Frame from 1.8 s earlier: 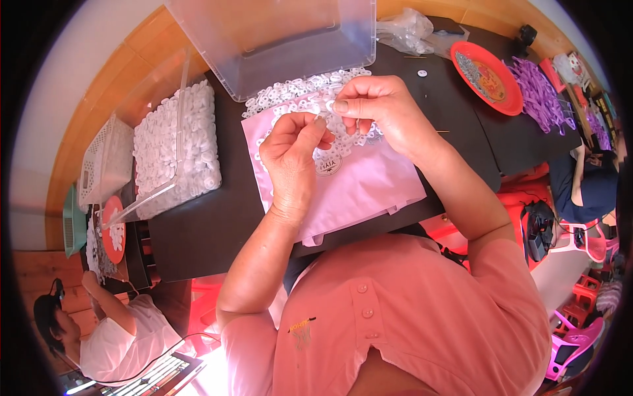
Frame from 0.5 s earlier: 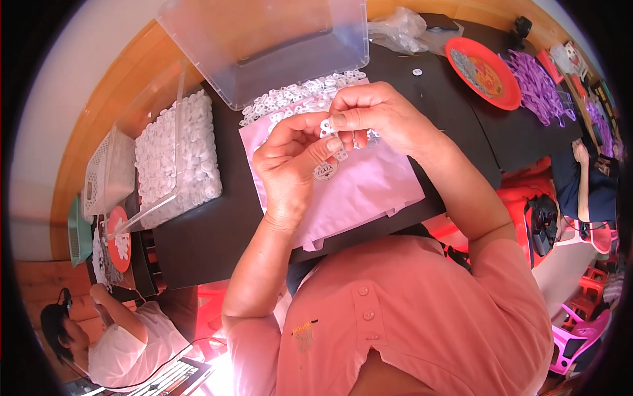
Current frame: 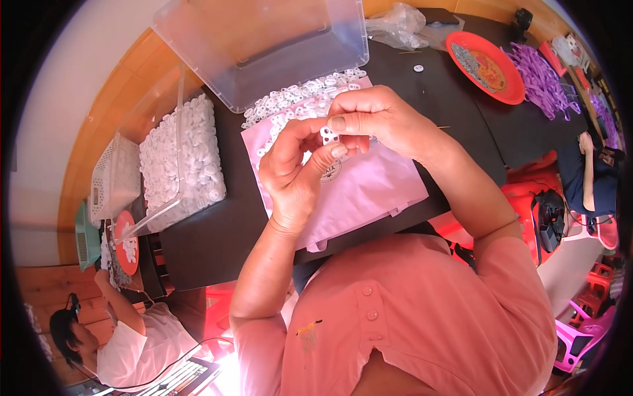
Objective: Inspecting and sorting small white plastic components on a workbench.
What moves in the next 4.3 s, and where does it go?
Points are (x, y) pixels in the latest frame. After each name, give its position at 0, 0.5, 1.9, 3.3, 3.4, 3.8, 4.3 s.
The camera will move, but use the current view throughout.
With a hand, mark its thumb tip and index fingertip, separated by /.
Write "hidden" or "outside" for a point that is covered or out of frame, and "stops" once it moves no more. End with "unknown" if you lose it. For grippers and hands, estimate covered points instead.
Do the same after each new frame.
small white plastic piece: (328, 135) (322, 148) hidden hidden hidden hidden hidden
left hand: (341, 147)/(328, 124) (337, 156)/(321, 140) (370, 146)/(370, 144) (331, 206)/(328, 204) (352, 202)/(349, 201) (381, 190)/(379, 187) (375, 190)/(373, 188)
right hand: (329, 121)/(336, 136) (326, 138)/(335, 154) (428, 71)/(429, 70) (409, 154)/(402, 152) stops

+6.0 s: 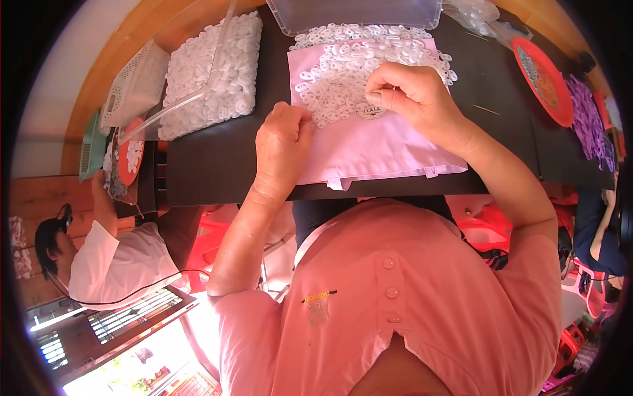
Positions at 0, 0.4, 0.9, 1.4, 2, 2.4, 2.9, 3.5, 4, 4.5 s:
small white plastic piece: hidden hidden (370, 76) (379, 67) (372, 76) (378, 70) (376, 77) hidden hidden hidden
left hand: (305, 121)/(302, 119) (309, 131)/(305, 123) (364, 79)/(364, 76) (370, 70)/(373, 65) (369, 79)/(367, 72) (370, 73)/(371, 68) (377, 82)/(372, 84) (363, 69)/(364, 76) (369, 73)/(369, 80) (373, 76)/(373, 81)
right hand: (376, 94)/(376, 90) (378, 98)/(379, 94) (385, 80)/(388, 78) (396, 69)/(395, 64) (392, 79)/(387, 72) (395, 71)/(394, 68) (396, 77)/(393, 72) (439, 48)/(433, 43) (438, 92)/(434, 92) (433, 84)/(427, 79)

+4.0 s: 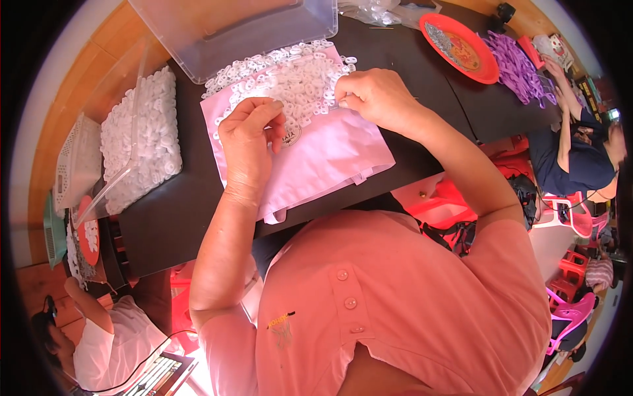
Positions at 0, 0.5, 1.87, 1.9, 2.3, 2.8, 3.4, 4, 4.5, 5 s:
small white plastic piece: hidden hidden (340, 74) (337, 73) (294, 65) (276, 78) (252, 105) (249, 133) hidden hidden
small white plastic piece: hidden hidden hidden hidden hidden (256, 92) (236, 84) (236, 85) (228, 90) (230, 88)
left hand: (275, 103)/(278, 109) (279, 104)/(282, 109) (276, 104)/(279, 109) (277, 103)/(279, 109) (273, 98)/(274, 103) (257, 97)/(260, 97) (233, 92)/(239, 88) (225, 93)/(243, 87) (221, 94)/(233, 93) (221, 93)/(241, 84)
right hand: (350, 97)/(347, 98) (344, 91)/(338, 88) (349, 69)/(343, 67) (344, 69)/(338, 68) (301, 63)/(296, 68) (285, 78)/(279, 81) (266, 129)/(260, 124) (262, 129)/(250, 124) (255, 131)/(240, 127) (245, 127)/(215, 124)

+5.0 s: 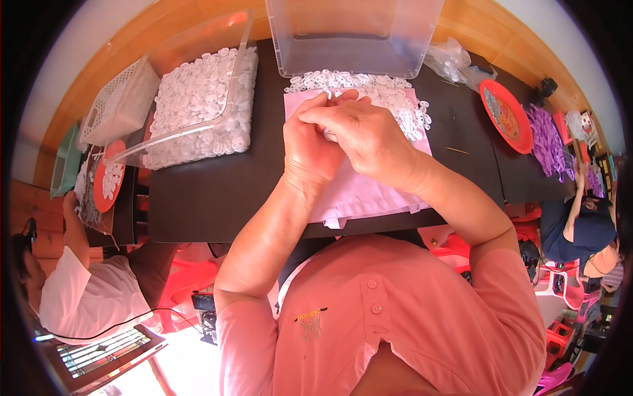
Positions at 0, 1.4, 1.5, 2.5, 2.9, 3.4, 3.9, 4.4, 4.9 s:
small white plastic piece: hidden (376, 104) (377, 104) (371, 109) (377, 120) (377, 121) (375, 122) (375, 126) (376, 140)
small white plastic piece: (327, 94) (358, 110) (359, 110) (367, 111) (374, 126) (375, 125) (373, 127) (373, 130) (375, 144)
left hand: (318, 94)/(339, 94) (354, 113)/(356, 115) (354, 113)/(356, 115) (366, 116)/(365, 111) (385, 132)/(375, 107) (384, 133)/(376, 113) (383, 134)/(376, 113) (386, 140)/(376, 119) (388, 156)/(375, 131)
right hand: (335, 134)/(314, 120) (380, 106)/(377, 105) (379, 107)/(377, 104) (381, 108)/(376, 102) (387, 113)/(379, 100) (382, 116)/(384, 128) (382, 115)/(382, 129) (382, 118)/(380, 134) (383, 135)/(387, 149)

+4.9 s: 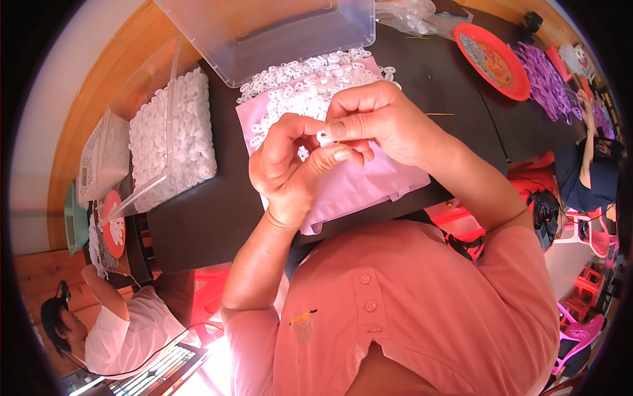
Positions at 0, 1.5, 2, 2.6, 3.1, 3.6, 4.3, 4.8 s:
left hand: (344, 150)/(321, 126) (365, 125)/(368, 118) (353, 121)/(349, 120) (353, 111)/(357, 117) (342, 110)/(349, 117) (350, 122)/(353, 122) (346, 124)/(354, 127) (361, 140)/(361, 140)
right hand: (329, 129)/(340, 143) (410, 46)/(403, 65) (391, 92)/(397, 100) (367, 108)/(365, 108) (364, 111)/(360, 110) (364, 114)/(366, 111) (370, 123)/(369, 117) (396, 114)/(389, 112)

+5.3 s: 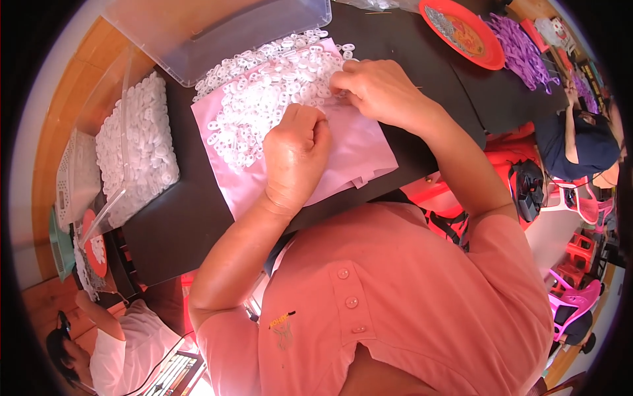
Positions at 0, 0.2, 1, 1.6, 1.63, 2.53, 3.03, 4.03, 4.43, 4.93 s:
left hand: (321, 124)/(322, 125) (320, 126)/(321, 127) (319, 126)/(314, 111) (321, 127)/(316, 118) (321, 127)/(316, 118) (317, 127)/(314, 118) (311, 111)/(311, 106) (311, 110)/(316, 110) (305, 108)/(309, 110) (300, 108)/(312, 116)
right hand: (351, 93)/(344, 90) (344, 99)/(336, 98) (344, 96)/(341, 94) (346, 100)/(339, 95) (346, 100)/(339, 95) (343, 99)/(335, 96) (337, 100)/(333, 96) (325, 103)/(325, 97) stops

